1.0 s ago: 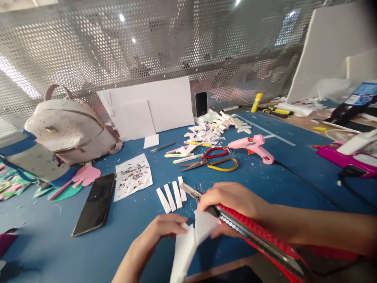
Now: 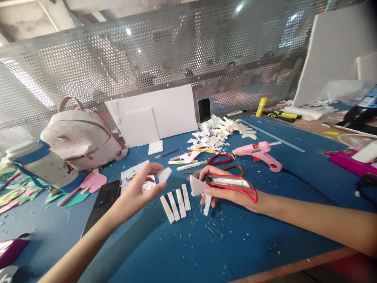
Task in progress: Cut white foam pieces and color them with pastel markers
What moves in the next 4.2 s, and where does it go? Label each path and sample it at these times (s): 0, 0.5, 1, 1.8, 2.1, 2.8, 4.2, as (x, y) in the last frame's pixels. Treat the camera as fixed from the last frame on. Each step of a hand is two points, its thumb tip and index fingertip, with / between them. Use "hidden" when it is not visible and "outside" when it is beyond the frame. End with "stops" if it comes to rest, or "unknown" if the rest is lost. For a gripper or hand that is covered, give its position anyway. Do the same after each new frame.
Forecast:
red utility knife: (230, 184) (228, 180) (228, 188) (230, 179) (229, 181) (235, 194) (262, 196)
triangular white foam piece: (197, 186) (198, 180) (197, 187) (191, 185) (192, 186) (201, 198) (204, 218)
wide trapezoid white foam piece: (164, 175) (172, 164) stops
thin jagged white foam strip: (207, 204) (209, 196) (211, 199) (215, 186) (216, 187) hidden (210, 180)
left hand: (164, 180)/(164, 171) (176, 169)/(176, 157) (199, 185)/(190, 188) (191, 183)/(186, 183) (192, 184)/(188, 182) (200, 200)/(197, 195) (198, 225)/(200, 223)
right hand: (204, 190)/(204, 181) (206, 183)/(206, 174) (205, 189)/(207, 178) (208, 176)/(211, 172) (208, 176)/(211, 172) (207, 191)/(209, 183) (217, 189)/(219, 189)

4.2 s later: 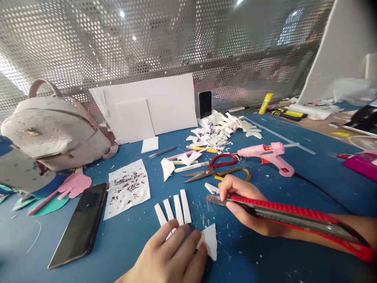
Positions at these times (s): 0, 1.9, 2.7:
red utility knife: (289, 218) (220, 236) (274, 248)
right hand: (226, 202)/(229, 202) (235, 253)/(241, 256) (238, 239)/(241, 242)

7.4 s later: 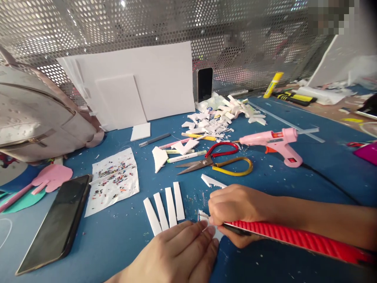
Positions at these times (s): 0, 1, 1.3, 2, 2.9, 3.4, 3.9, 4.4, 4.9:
red utility knife: (286, 236) (287, 236) (288, 238) (289, 249) (332, 279) (353, 270) (342, 273) (371, 281) (357, 277)
triangular white foam piece: (212, 229) (212, 227) (213, 227) (213, 227) (216, 240) (228, 250) (225, 257) (228, 256) (228, 256)
left hand: (212, 260)/(219, 243) (211, 258)/(219, 243) (212, 257)/(219, 243) (207, 261)/(217, 243) (225, 278)/(215, 227) (212, 263)/(216, 257) (208, 281)/(217, 268) (217, 270)/(220, 260) (214, 268)/(223, 260)
right hand: (223, 222)/(225, 230) (232, 222)/(237, 231) (232, 219)/(241, 233) (244, 231)/(254, 243) (252, 243)/(253, 246) (249, 233)/(249, 229) (241, 248)/(238, 240) (253, 241)/(255, 239) (251, 252)/(247, 244)

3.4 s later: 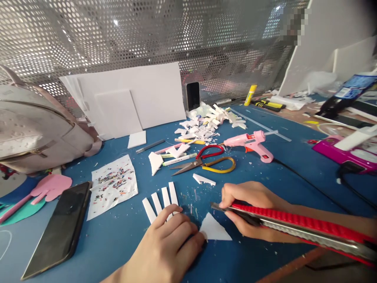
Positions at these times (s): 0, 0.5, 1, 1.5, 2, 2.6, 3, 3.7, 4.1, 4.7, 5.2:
red utility knife: (292, 225) (287, 229) (300, 229) (298, 232) (296, 229) (296, 236) (295, 235) (303, 243) (305, 247) (301, 259) (294, 264)
left hand: (201, 241)/(205, 237) (197, 250)/(206, 245) (205, 245)/(209, 240) (203, 245)/(210, 240) (202, 246)/(210, 239) (206, 248)/(209, 239) (206, 246)/(209, 238) (204, 246)/(211, 239) (205, 247)/(212, 240) (203, 246)/(211, 239) (202, 258)/(204, 244)
right hand: (229, 214)/(228, 210) (224, 227)/(221, 220) (232, 219)/(232, 216) (232, 230)/(228, 224) (233, 230)/(226, 224) (238, 230)/(234, 231) (240, 230)/(235, 231) (243, 232)/(240, 233) (246, 233)/(242, 236) (252, 237)/(252, 242) (245, 252)/(245, 251)

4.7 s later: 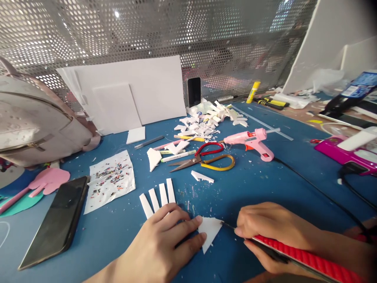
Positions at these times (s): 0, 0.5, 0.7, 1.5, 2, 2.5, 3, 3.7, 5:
red utility knife: (297, 259) (290, 263) (290, 237) (278, 232) (280, 229) (282, 226) (284, 227) (288, 236) (309, 269)
triangular white foam piece: (209, 231) (205, 229) (204, 228) (207, 226) (207, 226) (208, 227) (208, 227) (207, 226) (191, 214)
left hand: (198, 243)/(207, 236) (197, 254)/(200, 240) (195, 255)/(200, 240) (200, 259)/(207, 237) (197, 253)/(208, 236) (195, 256)/(208, 236) (195, 256)/(208, 236) (194, 257)/(209, 238) (194, 213)/(184, 214)
right hand: (248, 235)/(248, 240) (241, 250)/(240, 249) (233, 232)/(230, 222) (228, 228)/(222, 225) (227, 225)/(223, 226) (228, 225)/(223, 227) (232, 227)/(226, 228) (235, 229)/(231, 230) (232, 233)/(230, 242)

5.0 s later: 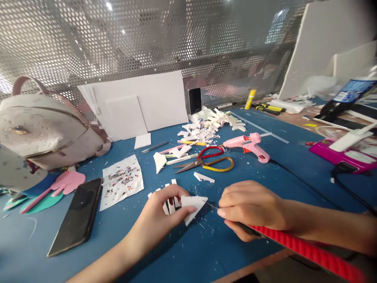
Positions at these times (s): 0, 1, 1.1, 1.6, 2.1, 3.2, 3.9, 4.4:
red utility knife: (289, 244) (199, 198) (208, 200) (208, 194) (220, 202) (199, 201) (197, 196) (215, 218)
triangular white foam piece: (194, 207) (170, 209) (173, 215) (173, 212) (174, 215) (176, 211) (171, 207) (171, 206)
left hand: (196, 205)/(188, 208) (170, 205)/(169, 208) (173, 210)/(171, 211) (170, 210)/(168, 214) (170, 213)/(167, 218) (175, 208)/(170, 214) (170, 203)/(167, 207) (167, 201)/(164, 205)
right hand: (229, 222)/(227, 228) (179, 207)/(184, 207) (178, 215)/(184, 213) (177, 204)/(182, 207) (179, 204)/(185, 211) (179, 201)/(182, 205) (180, 200)/(182, 200) (181, 201)/(188, 203)

